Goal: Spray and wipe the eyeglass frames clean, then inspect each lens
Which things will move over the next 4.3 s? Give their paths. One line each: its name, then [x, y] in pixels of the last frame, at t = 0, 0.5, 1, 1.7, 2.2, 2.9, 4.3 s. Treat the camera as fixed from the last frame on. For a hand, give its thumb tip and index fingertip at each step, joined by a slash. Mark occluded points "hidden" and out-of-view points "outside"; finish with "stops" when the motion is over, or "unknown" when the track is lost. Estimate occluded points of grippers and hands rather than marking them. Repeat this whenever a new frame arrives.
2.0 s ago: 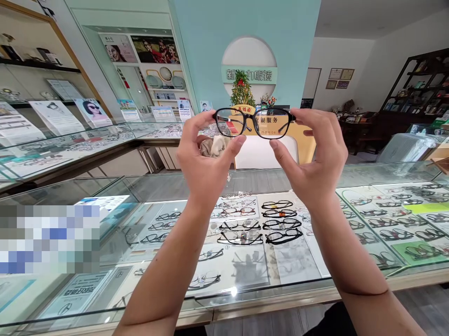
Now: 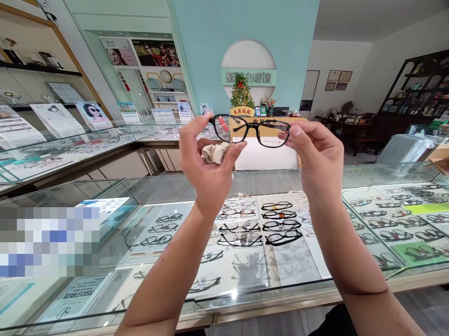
black thick-rimmed eyeglasses: [251, 131] [258, 131] [258, 133] [258, 132] [258, 131] hidden [269, 202]
beige cleaning cloth: [215, 153] [220, 154] [224, 158] [230, 169] [238, 186] [239, 196] [234, 218]
left hand: [246, 142]/[212, 116] [252, 146]/[218, 120] [258, 151]/[217, 125] [249, 138]/[220, 126] [248, 134]/[251, 148] [260, 138]/[260, 161] [242, 224]/[239, 228]
right hand: [294, 131]/[286, 127] [298, 127]/[290, 125] [296, 126]/[288, 131] [290, 126]/[286, 138] [262, 153]/[259, 145] [262, 159]/[263, 154] [278, 197]/[275, 201]

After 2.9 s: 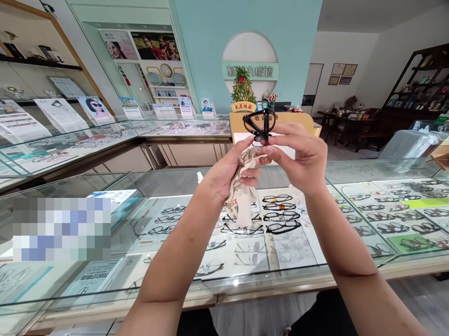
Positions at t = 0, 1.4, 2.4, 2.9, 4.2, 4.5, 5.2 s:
black thick-rimmed eyeglasses: [260, 123] [269, 193] [265, 195] [265, 195] [265, 195] [265, 195] hidden
thin metal-rimmed eyeglasses: hidden [245, 207] [244, 187] [252, 183] [253, 184] [253, 183] [249, 177]
beige cleaning cloth: [241, 185] [236, 209] [233, 212] [238, 215] [228, 215] [229, 213] [235, 191]
left hand: [261, 130]/[261, 153] [244, 214]/[241, 218] [243, 191]/[235, 194] [251, 188]/[249, 190] [250, 191]/[247, 192] [251, 190]/[248, 191] [249, 186]/[246, 188]
right hand: [262, 149]/[263, 145] [278, 190]/[276, 194] [273, 188]/[276, 190] [258, 186]/[260, 188] [272, 184]/[273, 184] [277, 174]/[277, 177] [256, 195]/[250, 192]

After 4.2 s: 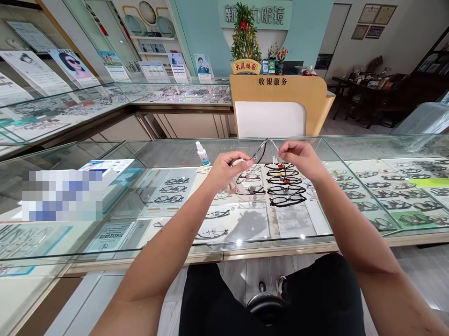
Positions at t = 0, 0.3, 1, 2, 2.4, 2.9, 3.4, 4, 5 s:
thin metal-rimmed eyeglasses: [258, 155] [259, 154] [254, 147] [239, 138] [258, 150] [262, 154] [268, 151] [270, 150] [270, 147]
beige cleaning cloth: [230, 188] [232, 186] [238, 162] [230, 158] [243, 167] [240, 190] [219, 175] [208, 178] [225, 187]
small white spray bottle: [203, 154] [203, 154] [203, 154] [203, 154] [203, 154] [203, 154] [202, 153] [202, 153] [219, 153]
left hand: [255, 162]/[251, 165] [256, 162]/[252, 164] [254, 157]/[250, 159] [247, 151]/[240, 154] [260, 164]/[255, 165] [257, 158]/[260, 167] [222, 140]/[209, 131] [210, 154]/[205, 153] [227, 155]/[226, 161]
right hand: [280, 156]/[281, 157] [287, 146]/[286, 149] [261, 167]/[254, 164] [258, 167]/[258, 163] [251, 175]/[249, 163] [256, 166]/[256, 167] [262, 160]/[260, 165] [265, 158]/[265, 165] [266, 156]/[264, 165]

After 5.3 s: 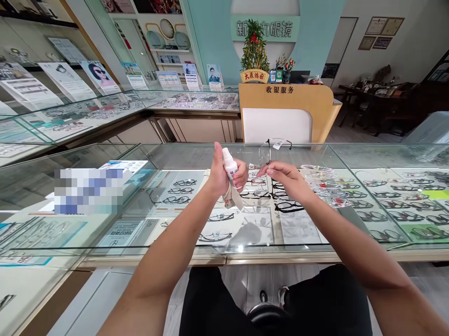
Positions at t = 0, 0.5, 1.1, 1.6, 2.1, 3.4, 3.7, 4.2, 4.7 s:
thin metal-rimmed eyeglasses: [268, 160] [259, 167] [274, 155] [280, 154] [278, 155] [274, 158] [287, 148] [292, 146] [281, 152]
beige cleaning cloth: [232, 196] [231, 199] [234, 193] [211, 176] [210, 180] [257, 181] [263, 175] [264, 173] [268, 185]
small white spray bottle: [230, 166] [245, 172] [239, 165] [213, 156] [219, 160] stops
left hand: [220, 138]/[233, 177] [247, 157]/[248, 184] [245, 154]/[244, 174] [218, 158]/[213, 160] [222, 163]/[217, 158] [254, 155]/[260, 153] [265, 166]/[266, 162] [258, 158]/[264, 159] [274, 173]/[263, 166]
right hand: [265, 169]/[260, 178] [260, 179]/[253, 188] [273, 161]/[267, 168] [277, 158]/[271, 164] [275, 159]/[272, 167] [271, 165]/[264, 170] [285, 154]/[278, 157] [285, 152]/[279, 157] [276, 160]/[270, 164]

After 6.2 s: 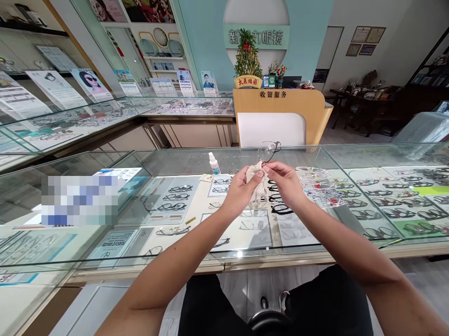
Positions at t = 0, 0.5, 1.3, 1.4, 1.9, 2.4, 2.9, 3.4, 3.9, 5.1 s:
thin metal-rimmed eyeglasses: [267, 159] [268, 160] [268, 159] [268, 158] [265, 161] [272, 151] [257, 169] [262, 190] [267, 191] [267, 162]
beige cleaning cloth: [257, 184] [259, 186] [259, 186] [259, 186] [255, 184] [255, 189] [247, 179] [247, 183] [252, 185] [241, 170]
left hand: [266, 170]/[264, 169] [260, 167]/[262, 180] [262, 168]/[262, 181] [267, 174]/[266, 180] [264, 168]/[261, 174] [257, 166]/[263, 174] [247, 157]/[250, 166] [257, 165]/[250, 174] [263, 176]/[254, 171] [228, 150]/[242, 144]
right hand: [264, 169]/[264, 170] [265, 167]/[265, 170] [266, 168]/[265, 169] [269, 165]/[268, 167] [262, 171]/[258, 173] [277, 158]/[271, 164] [260, 175]/[259, 184] [256, 184]/[260, 193] [259, 176]/[259, 189] [272, 162]/[270, 172]

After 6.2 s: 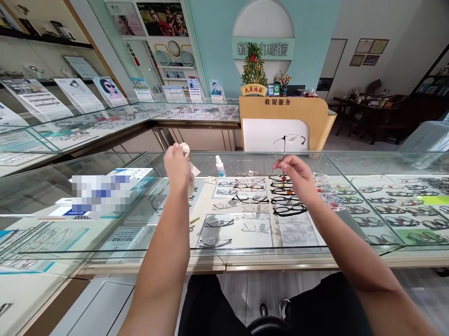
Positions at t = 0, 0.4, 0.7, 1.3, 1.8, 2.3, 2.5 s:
thin metal-rimmed eyeglasses: [283, 155] [283, 154] [276, 159] [262, 170] [257, 88] [264, 91] [268, 90]
beige cleaning cloth: [189, 168] [188, 193] stops
left hand: [175, 143]/[187, 150] [203, 151]/[190, 140] [251, 171]/[240, 150] [265, 183]/[254, 160] [247, 109]/[196, 67] [248, 107]/[220, 78] [247, 107]/[226, 76]
right hand: [280, 163]/[282, 170] [284, 162]/[286, 169] [280, 166]/[282, 174] [282, 168]/[281, 176] [288, 128]/[316, 81] [291, 113]/[310, 83] [293, 111]/[311, 86]

